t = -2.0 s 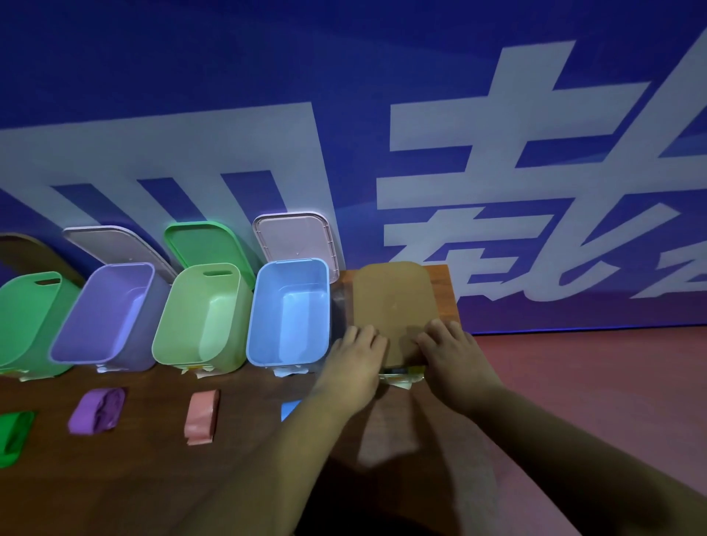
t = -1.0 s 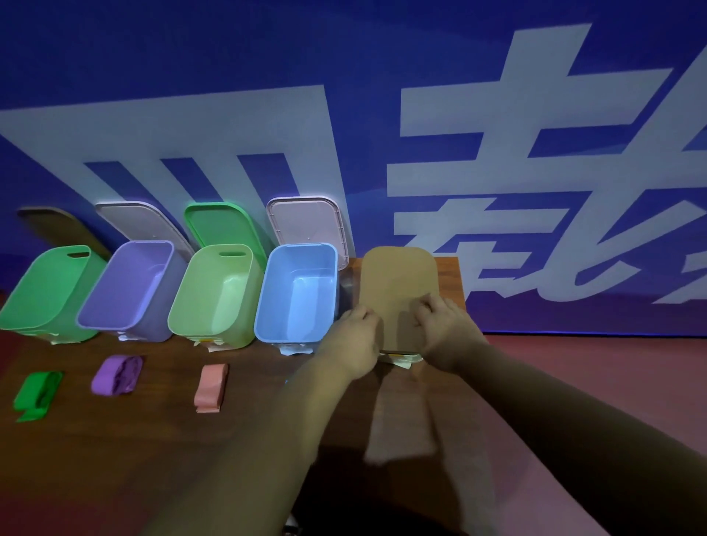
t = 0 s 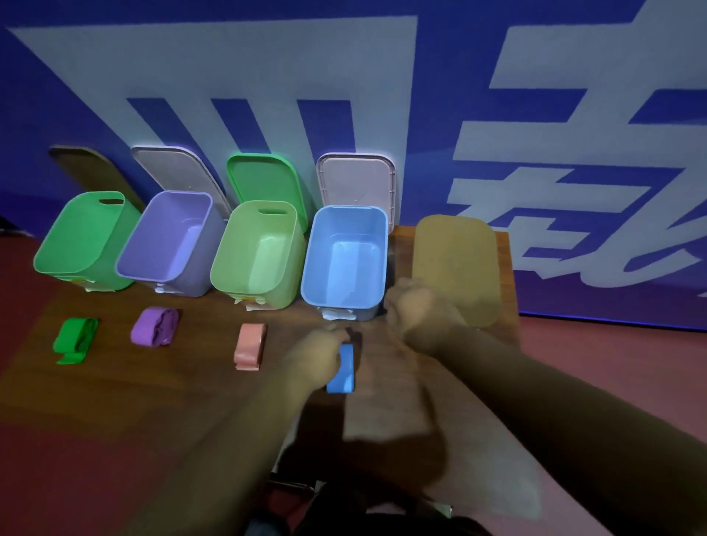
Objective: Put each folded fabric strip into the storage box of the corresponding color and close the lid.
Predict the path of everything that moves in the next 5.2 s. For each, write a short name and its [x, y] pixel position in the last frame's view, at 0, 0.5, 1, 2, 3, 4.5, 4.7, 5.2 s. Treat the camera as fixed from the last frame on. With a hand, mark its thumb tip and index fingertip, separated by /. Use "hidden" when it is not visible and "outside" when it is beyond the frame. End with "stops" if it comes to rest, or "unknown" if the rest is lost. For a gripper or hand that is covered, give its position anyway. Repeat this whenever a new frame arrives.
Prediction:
blue folded fabric strip: [341, 369] [334, 375] [325, 339] [334, 293] [327, 273] hidden hidden hidden
pale lilac box lid: [357, 186] [357, 186] [357, 186] [357, 186] [360, 182] [347, 257] [349, 259] [352, 252]
left hand: [330, 356]/[346, 341] [330, 365]/[338, 356] [330, 349]/[323, 336] [300, 315]/[313, 301] [323, 178]/[330, 159] [304, 309]/[319, 296] [301, 310]/[319, 300] [298, 302]/[324, 288]
right hand: [391, 307]/[396, 310] [350, 383]/[365, 366] [344, 353]/[345, 346] [343, 286]/[335, 284] [375, 177]/[370, 157] [363, 309]/[354, 298] [368, 317]/[357, 306] [370, 301]/[358, 290]

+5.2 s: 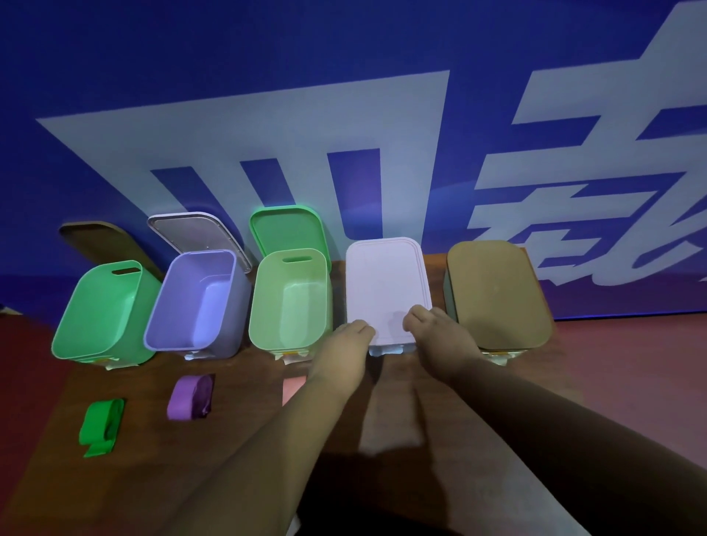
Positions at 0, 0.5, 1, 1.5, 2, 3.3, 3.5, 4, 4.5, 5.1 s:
pink folded fabric strip: [293, 389] [293, 389] [293, 389] [283, 405] [274, 388] [283, 328] [284, 323] [281, 315] [281, 315] hidden
green box lid: [288, 231] [288, 231] [288, 231] [288, 231] [288, 231] [288, 231] [288, 231] [291, 227] [288, 237] [286, 293]
left hand: [349, 349]/[372, 331] [295, 388]/[310, 379] [288, 393]/[302, 371] [285, 400]/[284, 388] [277, 403]/[266, 385] [257, 348]/[260, 345] [256, 333]/[262, 328] [249, 230]/[256, 205] [241, 239]/[257, 232] [250, 343]/[265, 314]
right hand: [423, 338]/[408, 328] [370, 365]/[369, 366] [327, 404]/[335, 413] [283, 401]/[287, 377] [290, 396]/[296, 387] [292, 317]/[296, 312] [291, 301]/[293, 297] [307, 229]/[303, 208] [301, 228]/[294, 229] [314, 340]/[302, 318]

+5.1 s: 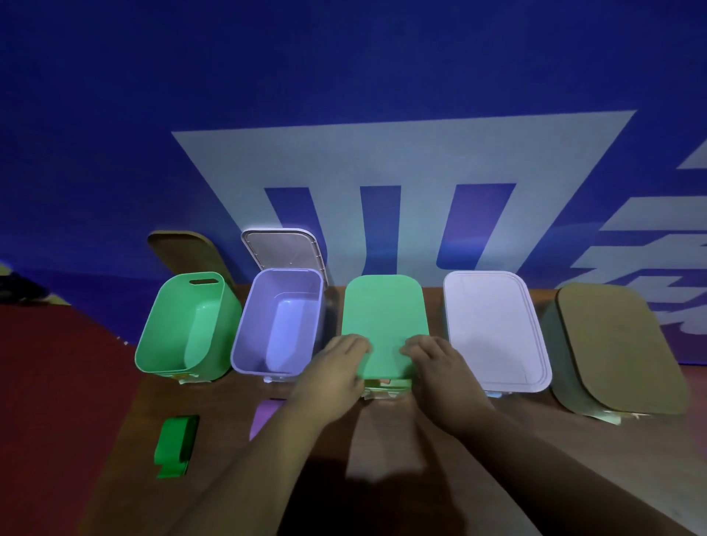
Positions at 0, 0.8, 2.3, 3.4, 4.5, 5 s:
purple folded fabric strip: [265, 417] [265, 417] [270, 424] [239, 344] [276, 347] [276, 347]
left hand: [354, 379]/[369, 349] [362, 380]/[368, 337] [254, 427]/[269, 396] [227, 368]/[231, 356] [232, 322]/[238, 319] [244, 244]/[256, 237]
right hand: [424, 383]/[407, 356] [377, 381]/[394, 343] [318, 453]/[327, 450] [238, 355]/[247, 343] [275, 316]/[280, 302] [300, 252]/[296, 234]

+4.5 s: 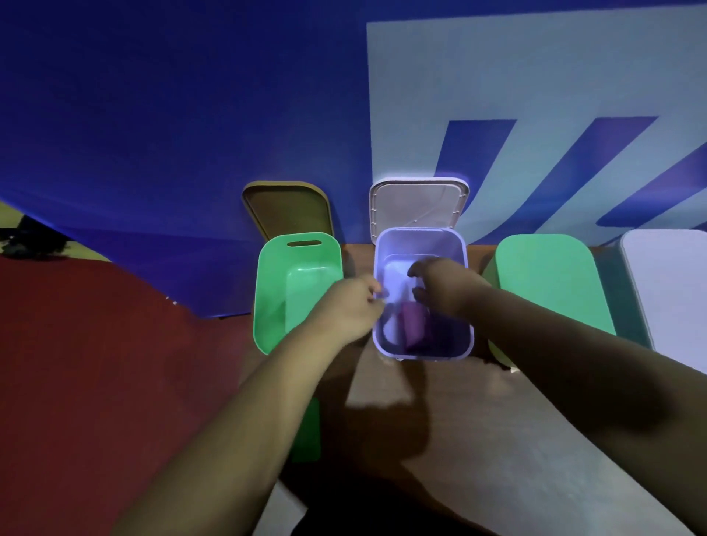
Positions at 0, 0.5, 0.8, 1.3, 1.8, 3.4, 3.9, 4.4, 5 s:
pale lilac box lid: [418, 206] [423, 208] [428, 220] [423, 290] [423, 303] [413, 285] stops
green folded fabric strip: [307, 433] [307, 433] [307, 433] [307, 433] [307, 433] [309, 442] [296, 355] [294, 330] [295, 317]
left hand: [377, 300]/[378, 294] [384, 200]/[392, 190] [385, 221]/[407, 217] [386, 354]/[409, 328] [388, 375]/[406, 352] [301, 435]/[308, 413] [295, 381]/[286, 357] [257, 312]/[257, 291] [248, 264]/[252, 250]
right hand: [415, 288]/[411, 270] [465, 211]/[452, 187] [472, 226]/[460, 219] [454, 354]/[437, 334] [454, 378]/[437, 355] [320, 468]/[332, 417] [316, 360]/[312, 336] [304, 321]/[292, 299] [294, 267]/[289, 254]

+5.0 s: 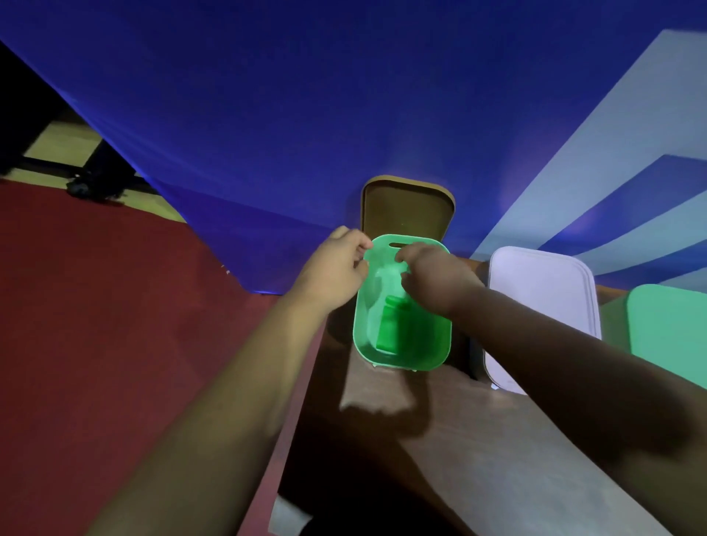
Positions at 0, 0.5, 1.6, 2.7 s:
brown box lid: [407, 209] [410, 211] [405, 301] [404, 305]
left hand: [362, 261]/[369, 246] [377, 203]/[379, 183] [362, 364]/[383, 340] [383, 357]/[384, 274]
right hand: [408, 273]/[400, 257] [451, 221]/[444, 187] [439, 374]/[426, 351] [426, 332]/[427, 281]

